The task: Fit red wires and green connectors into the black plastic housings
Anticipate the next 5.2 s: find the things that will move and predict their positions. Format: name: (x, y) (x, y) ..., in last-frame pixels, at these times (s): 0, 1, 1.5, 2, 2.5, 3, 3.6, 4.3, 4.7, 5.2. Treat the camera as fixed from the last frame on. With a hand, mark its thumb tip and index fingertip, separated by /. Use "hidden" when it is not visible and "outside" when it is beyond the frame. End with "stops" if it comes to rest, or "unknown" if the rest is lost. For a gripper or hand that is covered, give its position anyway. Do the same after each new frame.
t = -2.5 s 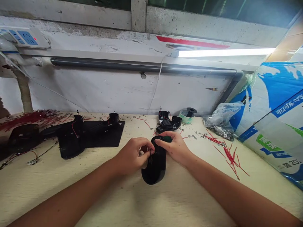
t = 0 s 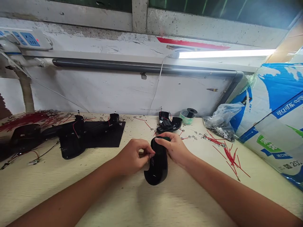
glossy black plastic housing: (157, 164) (158, 152) (158, 153) (155, 151) (150, 140) (150, 139) (150, 143) (152, 147) stops
small green-handled tool: (166, 139) hidden hidden hidden (168, 135) (166, 136) (158, 137) (155, 143) stops
red wire with small metal connector: (151, 158) (152, 150) (147, 146) (146, 143) hidden hidden hidden hidden hidden hidden
left hand: (150, 155)/(154, 158) (150, 139)/(151, 136) (155, 151)/(156, 139) (155, 148)/(155, 136) (147, 141)/(149, 136) (146, 139)/(149, 137) (149, 135)/(150, 136) (152, 137)/(151, 141) stops
right hand: (155, 138)/(158, 137) (160, 131)/(160, 131) (160, 131)/(159, 129) (161, 131)/(160, 126) (166, 132)/(167, 131) (164, 133)/(163, 131) (157, 136)/(157, 130) (153, 140)/(155, 139) stops

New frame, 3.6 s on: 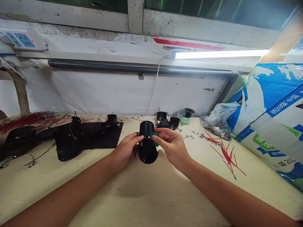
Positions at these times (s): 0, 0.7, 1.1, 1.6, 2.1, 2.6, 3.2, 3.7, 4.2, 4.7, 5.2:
glossy black plastic housing: (148, 143) (149, 147) (148, 147) (148, 147) (148, 148) (148, 147) (145, 142) (144, 141) (142, 136) (143, 144) (139, 137)
small green-handled tool: (155, 137) (153, 144) (153, 144) (152, 143) (152, 144) (152, 145) (158, 142) (158, 142) (163, 140) (161, 141) (167, 138)
left hand: (146, 136)/(147, 137) (149, 138)/(149, 141) (149, 137)/(148, 141) (148, 136)/(148, 141) (148, 137)/(146, 143) (149, 137)/(147, 144) (145, 136)/(147, 139) (143, 135)/(145, 139) (139, 133)/(143, 133) (144, 136)/(147, 138) (139, 132)/(140, 133)
right hand: (154, 136)/(154, 131) (150, 140)/(153, 139) (150, 140)/(153, 139) (150, 140)/(153, 139) (149, 140)/(152, 140) (149, 140)/(153, 140) (155, 134)/(159, 134) (155, 134)/(159, 134) (160, 133)/(161, 132) (155, 137)/(156, 137) (158, 137)/(164, 144)

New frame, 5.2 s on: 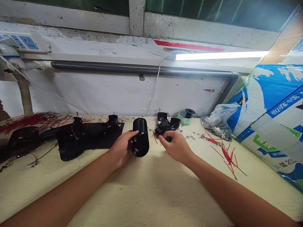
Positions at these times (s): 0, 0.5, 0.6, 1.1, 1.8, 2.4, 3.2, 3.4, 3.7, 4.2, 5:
glossy black plastic housing: (140, 137) (145, 144) (146, 148) (149, 152) (150, 151) (149, 151) (149, 148) (143, 137) (145, 145) (142, 143) (144, 146)
small green-handled tool: (168, 139) (164, 142) hidden hidden hidden hidden hidden (171, 135) (164, 144) (166, 140) (164, 143)
left hand: (140, 132)/(141, 134) (144, 137)/(146, 139) (147, 140)/(148, 143) (150, 144)/(152, 145) (152, 143)/(152, 148) (153, 144)/(153, 147) (148, 137)/(151, 140) (141, 131)/(142, 133) (146, 135)/(146, 138) (140, 135)/(138, 138) (141, 135)/(140, 133)
right hand: (158, 138)/(164, 145) (153, 137)/(152, 142) (152, 137)/(153, 145) (153, 137)/(156, 145) (153, 136)/(157, 144) (153, 136)/(159, 144) (156, 132)/(157, 138) (159, 133)/(162, 137) (157, 142)/(157, 142) (160, 137)/(160, 140) (156, 137)/(157, 141)

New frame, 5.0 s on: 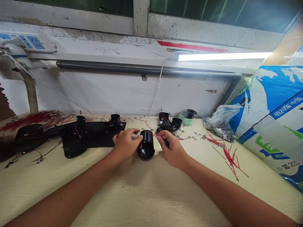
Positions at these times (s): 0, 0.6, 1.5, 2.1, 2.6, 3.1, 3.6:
small green-handled tool: (166, 143) (164, 147) (165, 138) (159, 139) (158, 141) stops
red wire with small metal connector: hidden (140, 130) (148, 138) (151, 142) (152, 145) stops
left hand: (143, 135)/(142, 132) (148, 131)/(146, 135) (148, 137)/(148, 142) (150, 141)/(149, 146) (150, 145)/(151, 149) stops
right hand: (158, 136)/(159, 140) (156, 142)/(155, 140) (163, 129)/(164, 134) (155, 138)/(155, 141) (153, 139)/(154, 142) (152, 140)/(155, 146) (152, 140)/(156, 146)

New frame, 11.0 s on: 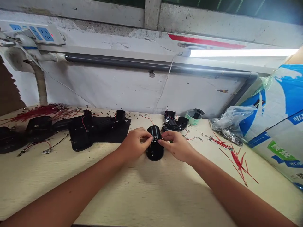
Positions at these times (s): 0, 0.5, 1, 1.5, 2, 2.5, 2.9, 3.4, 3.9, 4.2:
glossy black plastic housing: (155, 144) (161, 148) (163, 149) (162, 151) (160, 152) (161, 145) (162, 139) (155, 141) stops
small green-handled tool: hidden hidden hidden hidden hidden hidden hidden hidden (170, 142) (173, 136)
left hand: (153, 138)/(154, 141) (155, 140)/(156, 143) (155, 141)/(155, 146) (155, 144)/(153, 151) (155, 145)/(154, 151) (154, 134)/(151, 119) (148, 126)/(150, 127) (158, 134)/(156, 133) stops
right hand: (157, 141)/(160, 141) (160, 136)/(160, 138) (161, 134)/(164, 140) (159, 136)/(163, 142) (158, 137)/(163, 145) (162, 133)/(162, 138) (165, 129)/(164, 134) (163, 132)/(161, 133) (167, 131)/(163, 137) (172, 129)/(162, 130)

